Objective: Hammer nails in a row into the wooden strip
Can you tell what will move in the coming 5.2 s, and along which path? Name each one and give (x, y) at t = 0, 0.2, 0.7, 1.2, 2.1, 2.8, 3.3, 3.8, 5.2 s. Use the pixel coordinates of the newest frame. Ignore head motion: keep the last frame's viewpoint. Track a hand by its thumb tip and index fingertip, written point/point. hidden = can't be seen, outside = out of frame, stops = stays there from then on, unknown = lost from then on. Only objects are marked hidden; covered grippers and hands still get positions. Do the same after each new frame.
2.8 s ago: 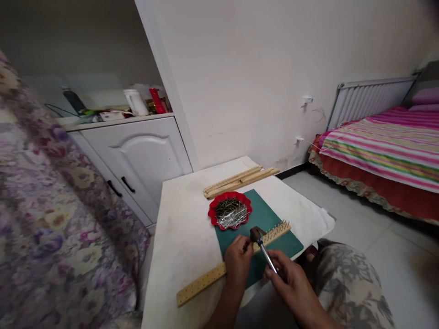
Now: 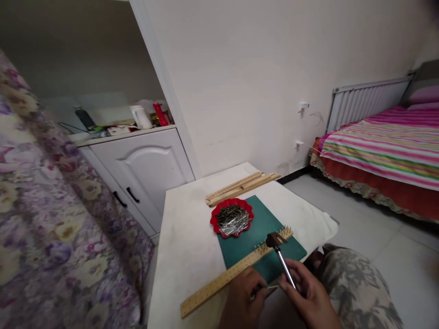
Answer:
claw hammer with metal shaft: (282, 260) (283, 260) (288, 259) (286, 261) (272, 266) (274, 265) (285, 265) stops
steel nail: (272, 287) (275, 286) (255, 262) (256, 252) (257, 255) (258, 254) hidden hidden hidden
left hand: (265, 289)/(267, 298) (270, 286)/(268, 292) (259, 267)/(259, 270) (254, 253)/(257, 258) (255, 255)/(258, 259) (255, 256)/(259, 259) (231, 242)/(235, 240) (223, 228)/(225, 229) (268, 297)/(264, 293)
right hand: (280, 280)/(279, 267) (281, 281)/(281, 269) (285, 276)/(285, 263) (286, 279)/(283, 267) (275, 289)/(267, 271) (278, 288)/(271, 273) (289, 287)/(284, 273) (286, 283)/(281, 270) (279, 284)/(278, 269)

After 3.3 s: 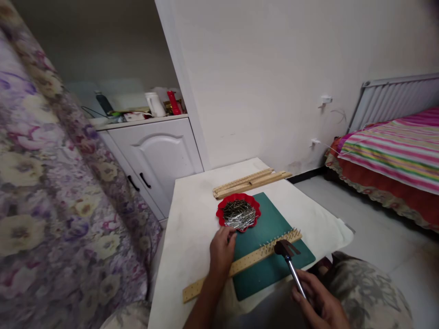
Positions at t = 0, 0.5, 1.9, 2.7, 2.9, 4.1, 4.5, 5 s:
claw hammer with metal shaft: (292, 267) (289, 263) (289, 267) (294, 267) (294, 268) (269, 266) (268, 266) (291, 269)
steel nail: hidden hidden (274, 293) (255, 250) (256, 250) hidden hidden hidden
left hand: (235, 235)/(239, 235) (228, 220)/(230, 222) (271, 297)/(267, 291) (252, 251)/(256, 255) (253, 249)/(257, 253) (253, 248)/(257, 255) (253, 249)/(257, 257) (236, 235)/(241, 234)
right hand: (294, 291)/(289, 275) (291, 286)/(286, 272) (285, 286)/(283, 270) (292, 287)/(288, 272) (294, 287)/(290, 273) (273, 287)/(265, 273) (272, 288)/(264, 272) (292, 290)/(287, 274)

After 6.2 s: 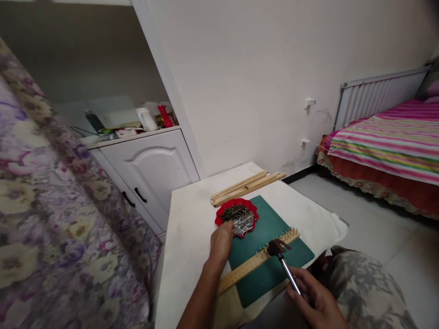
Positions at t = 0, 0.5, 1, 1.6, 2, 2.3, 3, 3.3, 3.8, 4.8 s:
claw hammer with metal shaft: (285, 267) (288, 266) (289, 267) (291, 267) (283, 271) (275, 271) (273, 274) (281, 269) (273, 273) hidden
steel nail: hidden (282, 291) (277, 292) (258, 259) (260, 259) (260, 259) (260, 258) (260, 258) hidden hidden
left hand: (232, 230)/(234, 233) (277, 303)/(281, 308) (278, 295)/(279, 299) (257, 259)/(260, 263) (257, 260)/(262, 262) (256, 260)/(261, 265) (256, 261)/(260, 268) (257, 261)/(261, 264) (256, 261)/(260, 269) (242, 259)/(244, 253)
right hand: (287, 288)/(283, 275) (287, 291)/(285, 275) (288, 289)/(286, 273) (291, 286)/(287, 273) (286, 293)/(279, 277) (280, 297)/(270, 279) (279, 298)/(270, 281) (283, 291)/(276, 273) (278, 299)/(269, 281) unknown

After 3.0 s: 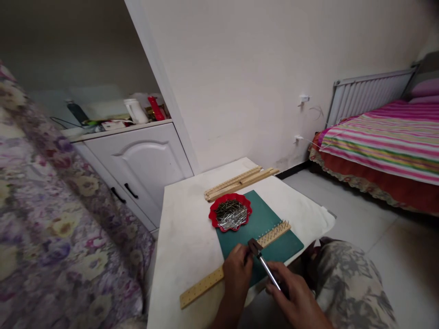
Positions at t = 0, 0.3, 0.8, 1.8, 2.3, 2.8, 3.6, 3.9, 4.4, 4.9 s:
claw hammer with metal shaft: (264, 264) (272, 259) (264, 264) hidden hidden (273, 255) (270, 254) (270, 254) (274, 252) (269, 256)
steel nail: hidden hidden hidden hidden hidden hidden (258, 277) (259, 272) (243, 247) (246, 246)
left hand: (248, 253)/(252, 260) (250, 253)/(254, 256) (249, 253)/(252, 260) (235, 252)/(236, 246) (230, 223)/(230, 224) (220, 231)/(223, 234) (250, 281)/(250, 287) (252, 270)/(254, 272) (243, 247)/(244, 252) (245, 247)/(248, 249)
right hand: (270, 286)/(261, 272) (273, 280)/(267, 263) (269, 288)/(261, 272) unknown

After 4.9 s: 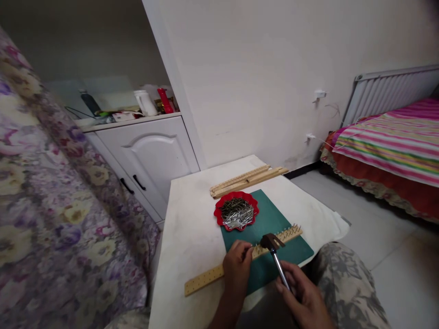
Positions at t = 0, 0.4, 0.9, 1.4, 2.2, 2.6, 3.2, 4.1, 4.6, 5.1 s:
claw hammer with metal shaft: (277, 261) (264, 261) (263, 262) (274, 263) (277, 261) (278, 257) (283, 263) (277, 257) stops
steel nail: hidden hidden hidden hidden hidden hidden (277, 290) (262, 271) (252, 252) (252, 253)
left hand: (250, 248)/(254, 251) (249, 250)/(253, 254) (248, 250)/(251, 256) (241, 245)/(244, 243) (233, 224)/(235, 226) (246, 247)/(253, 251) (274, 295)/(281, 300) (258, 270)/(259, 272) (252, 254)/(256, 258) (251, 253)/(256, 256)
right hand: (277, 282)/(273, 267) (266, 282)/(260, 267) (267, 285)/(261, 268) (276, 287)/(271, 272) (278, 286)/(273, 270) (278, 282)/(275, 265) (281, 286)/(281, 268) (274, 274)/(273, 259) (276, 278)/(274, 264) (277, 281)/(274, 265)

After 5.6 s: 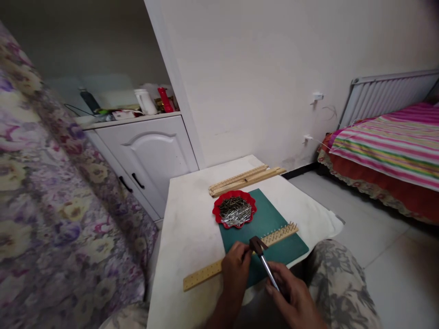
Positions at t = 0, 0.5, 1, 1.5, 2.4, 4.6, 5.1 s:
claw hammer with metal shaft: (265, 263) (263, 264) (268, 259) (262, 264) (265, 262) hidden (273, 239)
left hand: (248, 251)/(252, 255) (248, 251)/(251, 259) (249, 251)/(254, 254) (248, 253)/(253, 257) (250, 252)/(254, 254) (225, 218)/(229, 220) (253, 265)/(256, 272)

